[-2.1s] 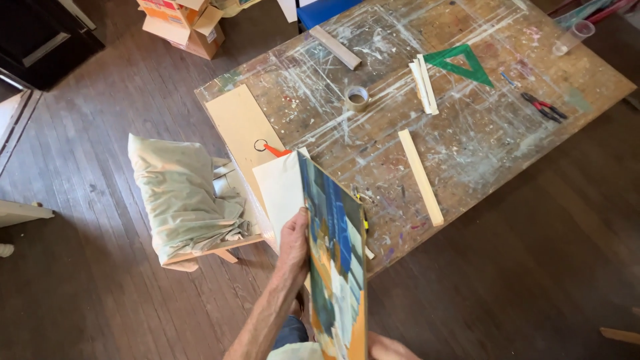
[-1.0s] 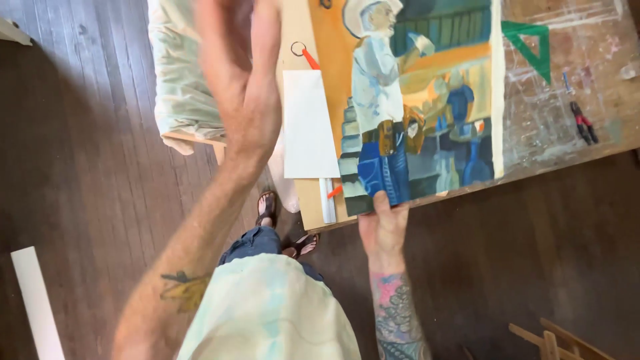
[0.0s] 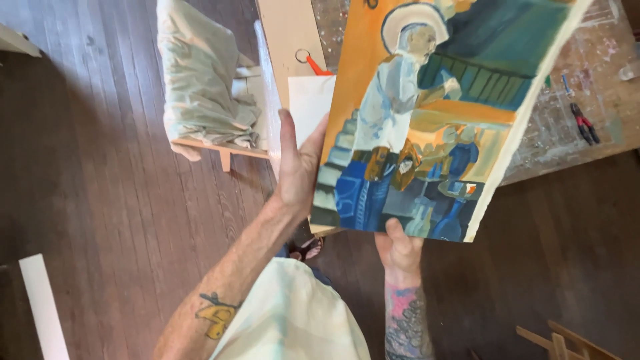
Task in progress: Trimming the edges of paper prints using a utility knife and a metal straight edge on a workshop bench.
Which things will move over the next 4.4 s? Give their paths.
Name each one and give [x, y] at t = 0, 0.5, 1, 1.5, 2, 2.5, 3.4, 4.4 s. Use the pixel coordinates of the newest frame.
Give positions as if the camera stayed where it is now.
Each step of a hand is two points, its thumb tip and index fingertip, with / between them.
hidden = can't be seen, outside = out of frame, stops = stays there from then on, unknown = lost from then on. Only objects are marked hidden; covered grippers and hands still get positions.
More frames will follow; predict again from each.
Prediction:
painted print of a man in a white hat: [430, 110] [422, 102] [423, 102] [425, 112] [410, 116] [490, 147] [441, 153] [438, 171]
white paper sheets: [308, 102] [308, 102] [308, 102] [308, 102] [308, 102] [308, 102] [339, 126] [355, 77]
left hand: [285, 107]/[357, 98] [304, 151]/[345, 151] [305, 215]/[307, 188] [302, 207]/[309, 198] [294, 222]/[301, 218] [309, 220]/[313, 210] [307, 115]/[296, 88] [317, 70]/[311, 59]
right hand: [390, 220]/[406, 186] [384, 217]/[402, 182] [392, 212]/[407, 178] [398, 215]/[414, 179] [380, 231]/[402, 195] [451, 245]/[472, 229] [444, 194]/[447, 181] [440, 215]/[449, 209]

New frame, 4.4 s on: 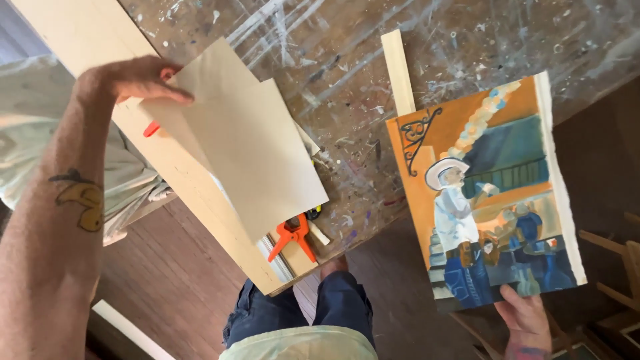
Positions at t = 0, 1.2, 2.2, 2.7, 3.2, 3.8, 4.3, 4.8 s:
white paper sheets: [245, 140] [372, 117] stops
long tan board: [160, 145] [160, 145] [241, 196] [221, 209] [199, 190] [181, 200] outside [169, 328]
orange spring clamp: [152, 128] [175, 162] [211, 135] [211, 135] [244, 92] [311, 84] stops
orange spring clamp: [292, 238] [292, 238] [326, 325] [368, 303] [376, 273] stops
metal straight edge: [275, 258] [275, 258] [319, 242] [351, 215] [345, 207] stops
yellow and black utility knife: [316, 208] [316, 208] [316, 208] [379, 267] [386, 257] stops
narrow paper offcut strip: [312, 222] [312, 222] [328, 203] [348, 181] [342, 195] stops
left hand: [196, 101]/[175, 84] [206, 136]/[186, 165] [216, 266]/[206, 255] [172, 278]/[181, 268] [144, 268]/[151, 253] [115, 300]/[129, 282] outside outside
right hand: [500, 286]/[515, 266] [511, 297]/[515, 262] [288, 266]/[283, 240] [308, 239]/[307, 210] [260, 138]/[285, 110] [135, 212]/[163, 204] outside outside

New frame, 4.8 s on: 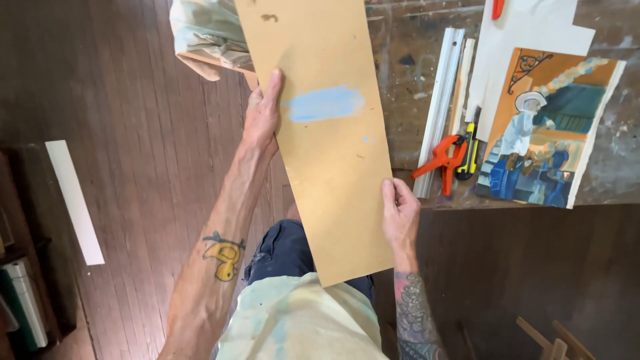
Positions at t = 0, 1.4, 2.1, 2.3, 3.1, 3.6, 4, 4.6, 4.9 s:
long tan board: [325, 115] [360, 91] [367, 98] [367, 94] [369, 92] stops
left hand: [279, 67]/[283, 78] [319, 56]/[325, 69] [338, 100]/[328, 80] [338, 118]/[329, 96] [335, 142]/[333, 128] [339, 150]/[334, 130] [339, 149]/[333, 128] [350, 164]/[331, 142] [368, 183]/[335, 158]
right hand: [388, 184]/[383, 181] [393, 199]/[399, 190] [390, 184]/[405, 171] [388, 182]/[404, 168] [387, 218]/[407, 214] [388, 212]/[407, 212] [389, 207]/[406, 208] [372, 197]/[406, 183] [371, 201]/[405, 181]

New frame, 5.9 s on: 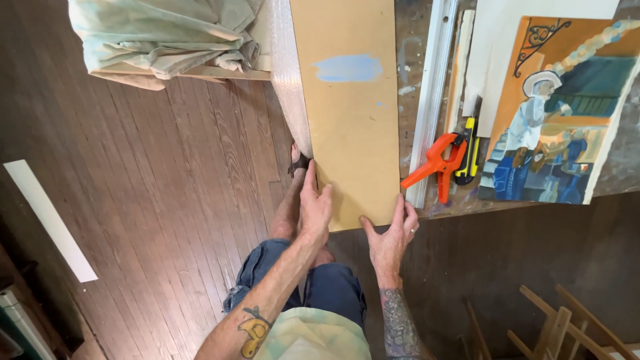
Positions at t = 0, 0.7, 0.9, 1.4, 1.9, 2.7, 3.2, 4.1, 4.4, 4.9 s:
painted print of a man in a white hat: [558, 112] [558, 112] [558, 112] [558, 112] [558, 112] [572, 110] [543, 111] [330, 164] [301, 190] [294, 159]
long tan board: [350, 95] [348, 96] [349, 92] [346, 66] [346, 46] [360, 27] stops
left hand: [329, 190]/[309, 161] [331, 176]/[308, 148] [333, 175]/[307, 145] [342, 174]/[311, 149] [344, 170]/[325, 151] [535, 151]/[499, 138] [540, 165]/[490, 143] [288, 199]/[290, 201] [256, 218]/[258, 220] [244, 187]/[247, 189]
right hand: [362, 221]/[400, 195] [362, 219]/[400, 195] [361, 219]/[399, 194] [364, 220]/[401, 196] [366, 222]/[401, 197] [601, 183]/[634, 176] [590, 154]/[604, 145] [402, 201]/[407, 183] [362, 222]/[361, 203] [344, 196]/[348, 177]

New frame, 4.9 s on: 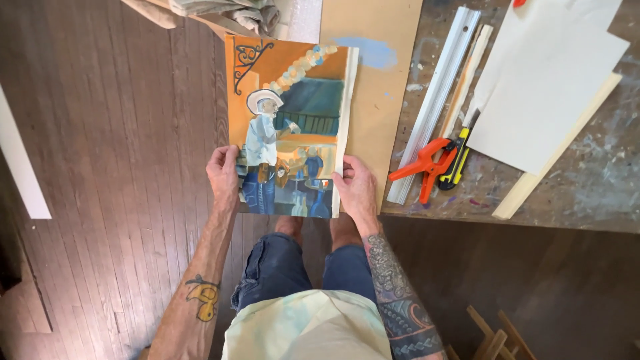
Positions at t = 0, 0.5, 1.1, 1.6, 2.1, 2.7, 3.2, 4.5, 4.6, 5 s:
painted print of a man in a white hat: [290, 130] [320, 117] [336, 114] [314, 114] [307, 83] [317, 63] [317, 59] [321, 65] stops
left hand: [236, 144]/[238, 149] [263, 134]/[266, 139] [295, 134]/[293, 136] [269, 136]/[269, 140] [260, 100]/[260, 103] [268, 82]/[268, 86] [272, 84]/[268, 81] [277, 90]/[273, 85] [279, 92]/[273, 85] [288, 95]/[268, 80]
right hand: [332, 175]/[339, 157] [363, 165]/[371, 147] [388, 167]/[394, 147] [370, 158]/[373, 143] [356, 128]/[361, 109] [362, 115]/[370, 96] [363, 113]/[372, 96] [368, 114]/[377, 98] [368, 116]/[377, 99] [382, 121]/[396, 101]

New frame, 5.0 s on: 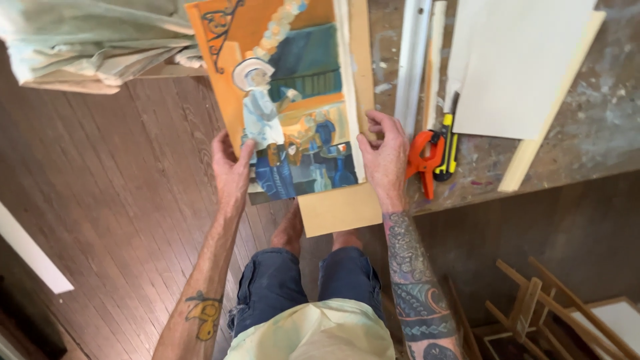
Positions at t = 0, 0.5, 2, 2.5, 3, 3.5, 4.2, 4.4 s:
white paper sheets: [515, 55] [515, 55] [401, 96] [285, 106] [287, 98] [285, 94] [289, 96] [290, 97]
left hand: [255, 140]/[232, 129] [372, 140]/[371, 114] [356, 125]/[347, 112] [225, 110]/[205, 92] [293, 44]/[285, 2] [294, 45]/[286, 2] [299, 51]/[282, 6] [301, 52]/[282, 5]
right hand: [360, 138]/[368, 114] [471, 127]/[493, 114] [448, 148]/[455, 131] [335, 141]/[345, 131] [333, 135]/[339, 127] stops

